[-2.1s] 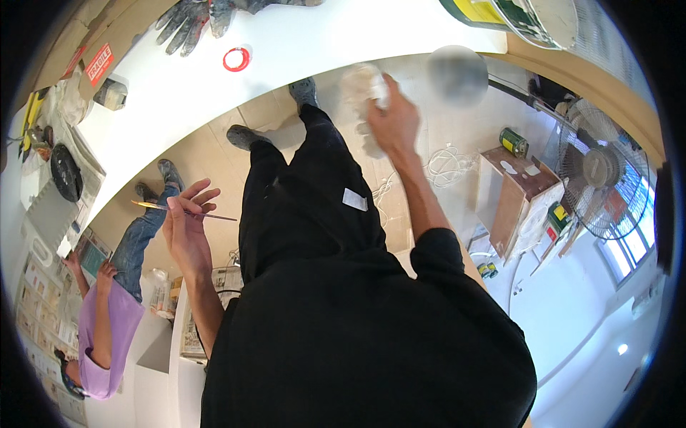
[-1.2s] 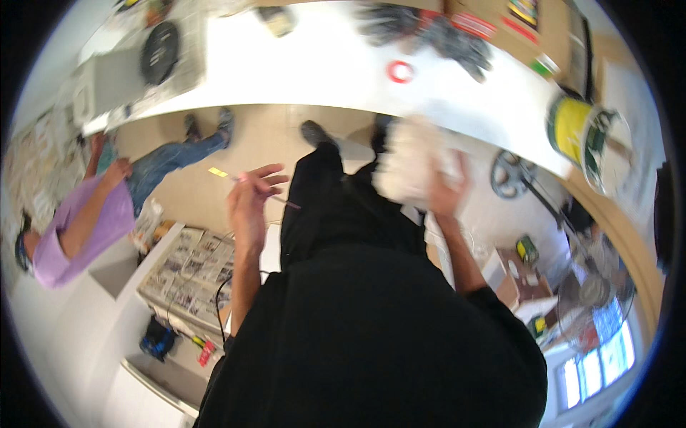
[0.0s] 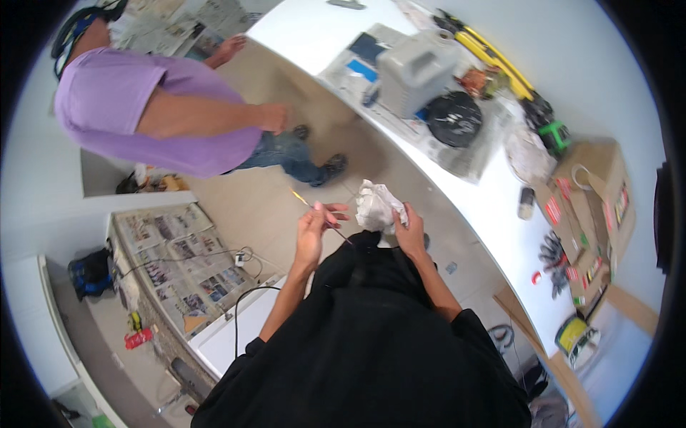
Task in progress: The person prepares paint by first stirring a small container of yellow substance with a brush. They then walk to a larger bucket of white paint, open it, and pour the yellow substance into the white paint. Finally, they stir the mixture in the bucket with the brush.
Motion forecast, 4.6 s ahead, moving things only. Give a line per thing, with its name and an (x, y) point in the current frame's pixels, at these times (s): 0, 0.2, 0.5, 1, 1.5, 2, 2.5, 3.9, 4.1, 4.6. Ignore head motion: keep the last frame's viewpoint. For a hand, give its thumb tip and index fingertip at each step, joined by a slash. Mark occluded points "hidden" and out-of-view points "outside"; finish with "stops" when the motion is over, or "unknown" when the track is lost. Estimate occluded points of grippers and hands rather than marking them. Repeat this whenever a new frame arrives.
crumpled white rag: (378, 208) (438, 226) (494, 225) (505, 187) (511, 183) stops
thin purple paintbrush: (323, 218) (342, 213) (399, 234) (407, 262) (492, 275) (498, 320) (474, 374) (384, 370) (378, 380) (373, 424)
left hand: (316, 203)/(334, 224) (339, 199)/(355, 222) (401, 220)/(409, 242) (405, 247)/(412, 264) (503, 263)/(497, 279) (507, 322)/(496, 326) (476, 350)/(473, 344) (431, 396)/(426, 392) (435, 395)/(429, 394) (441, 400)/(439, 400)
right hand: (394, 211)/(395, 200) (447, 226)/(447, 217) (504, 225)/(505, 218) (505, 203)/(514, 199) (507, 294)/(508, 292) (487, 335)/(487, 328) (469, 374)/(471, 371) (385, 373)/(383, 370) (380, 384)/(375, 382) (366, 426)/(375, 422)

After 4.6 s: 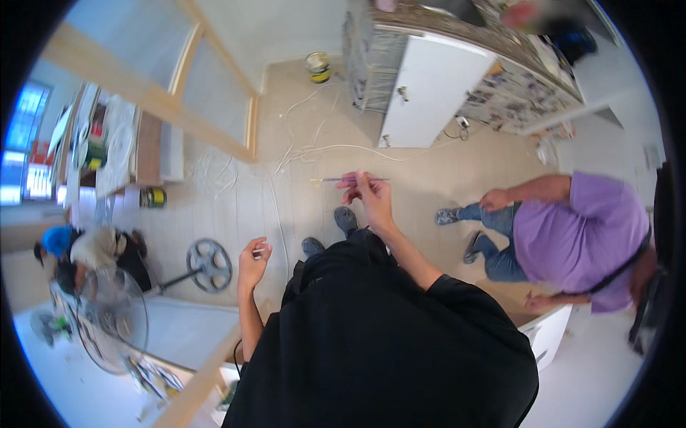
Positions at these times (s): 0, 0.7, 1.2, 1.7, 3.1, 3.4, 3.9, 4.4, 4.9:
thin purple paintbrush: (349, 179) (243, 190) (185, 280) (167, 278) (162, 253) (137, 204) (136, 144) (131, 117) (158, 77)
small red cap-like paint container: (357, 392) (357, 392) (357, 392) (357, 392) (270, 369) (181, 299) (108, 188) (94, 147) (108, 94)
left hand: (270, 248)/(266, 240) (244, 251)/(234, 245) (210, 304)/(208, 301) (304, 373)/(310, 376) (275, 362)/(286, 365) (194, 291)/(196, 299) (121, 186)/(119, 188) (106, 146)/(105, 146) (118, 98)/(118, 96)
right hand: (360, 173)/(344, 180) (244, 160)/(248, 182) (167, 270)/(186, 273) (151, 279)/(166, 277) (152, 248)/(164, 251) (132, 203)/(141, 208) (132, 136)/(137, 145) (129, 114)/(132, 120) (156, 76)/(157, 77)

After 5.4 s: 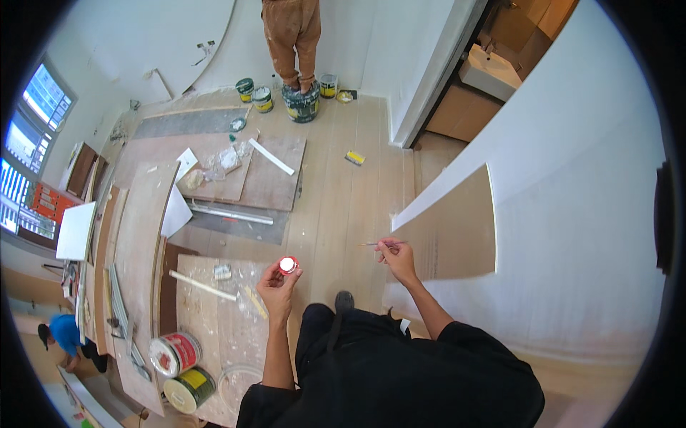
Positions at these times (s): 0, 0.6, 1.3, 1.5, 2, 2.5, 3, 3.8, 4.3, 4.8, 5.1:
thin purple paintbrush: (386, 243) (397, 143) (389, 73) (375, 64) (342, 78) (334, 81) (334, 82) (344, 75) (349, 71) (340, 71) (337, 73)
small red cap-like paint container: (287, 265) (310, 91) (341, 51) (343, 51) (338, 77) (335, 80) (336, 79) (332, 71) (327, 78) stops
left hand: (299, 271)/(286, 258) (315, 105)/(310, 98) (343, 63)/(336, 58) (346, 62)/(339, 59) (341, 85)/(335, 84) (337, 89)/(330, 86) (337, 88)/(331, 85) (330, 78)/(326, 76) (322, 86)/(322, 82) stops
right hand: (380, 244)/(378, 244) (392, 136)/(392, 139) (386, 70)/(383, 73) (372, 63)/(369, 64) (341, 78)/(342, 79) (332, 82)/(334, 84) (333, 84)/(336, 88) (341, 75)/(341, 77) (347, 71)/(347, 73) (341, 70)/(339, 72) (338, 72)/(336, 73)

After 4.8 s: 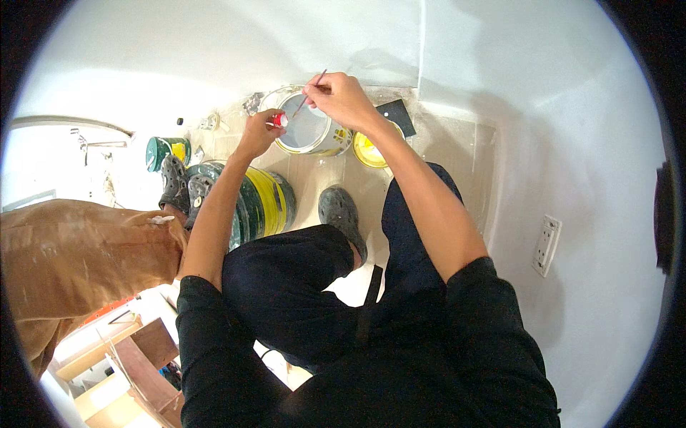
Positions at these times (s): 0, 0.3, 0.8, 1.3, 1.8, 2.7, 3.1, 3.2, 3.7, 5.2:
thin purple paintbrush: (309, 94) (301, 99) (300, 101) (299, 102) (296, 105) (294, 107) (294, 106) (296, 106) (293, 110) (293, 102)
right hand: (306, 88)/(306, 93) (302, 93)/(301, 96) (298, 97)/(297, 100) stops

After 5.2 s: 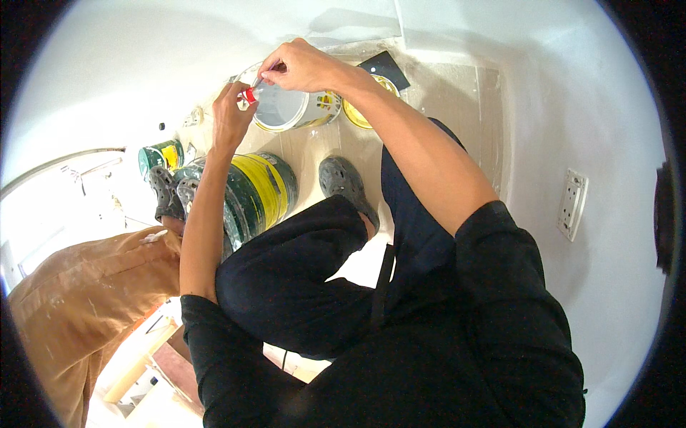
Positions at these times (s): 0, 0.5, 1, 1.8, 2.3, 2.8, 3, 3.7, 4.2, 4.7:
thin purple paintbrush: (262, 78) (265, 75) (266, 76) (271, 72) (274, 62) (271, 68) (270, 67) (269, 58) (276, 68) (286, 66)
left hand: (255, 101)/(250, 88) (253, 100)/(251, 84) (254, 100)/(249, 81) (254, 98)/(250, 79) (257, 94)/(249, 75) (257, 94)/(247, 77) (257, 95)/(245, 77) (253, 98)/(238, 79) (255, 97)/(243, 78) (252, 96)/(246, 79)
right hand: (265, 77)/(260, 74) (266, 76)/(261, 72) (268, 77)/(263, 71) (272, 71)/(268, 68) (275, 60)/(269, 60) (274, 64)/(268, 63) (274, 64)/(268, 63) (279, 56)/(266, 54) (280, 70)/(270, 66) (290, 64)/(279, 64)

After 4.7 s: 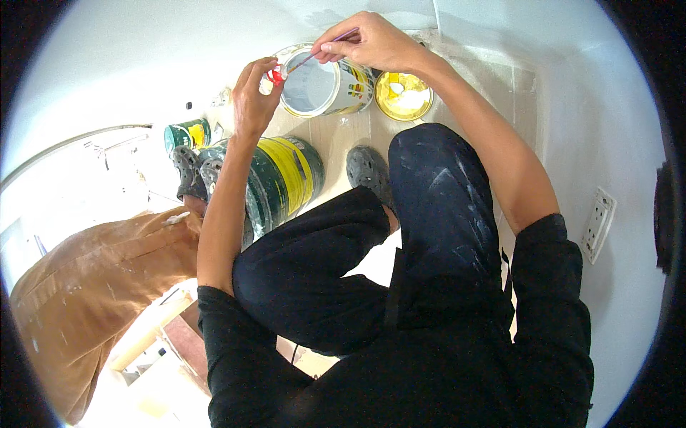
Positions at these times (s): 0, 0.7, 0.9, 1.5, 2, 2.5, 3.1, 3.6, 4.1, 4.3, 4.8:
thin purple paintbrush: (317, 51) (319, 59) (321, 61) (326, 64) (324, 70) (312, 60) (316, 62) (314, 39) (305, 48) (301, 54) (294, 60)
small red cap-like paint container: (275, 76) (277, 78) (280, 76) (287, 91) (288, 99) (282, 101) (279, 100) (269, 93) (275, 80) stops
left hand: (281, 79)/(276, 63) (283, 82)/(275, 65) (287, 83)/(278, 64) (301, 96)/(285, 79) (300, 105)/(282, 92) (294, 103)/(279, 95) (290, 103)/(274, 94) (255, 87)/(280, 87) (260, 75)/(285, 73) stops
right hand: (322, 50)/(310, 49) (328, 58)/(317, 54) (328, 62)/(318, 58) (328, 63)/(326, 62) (327, 70)/(325, 71) (309, 53)/(317, 50) (313, 56)/(317, 53) (325, 25)/(324, 28) (316, 40)/(310, 41) (323, 45)/(309, 45) (328, 39)/(305, 46)

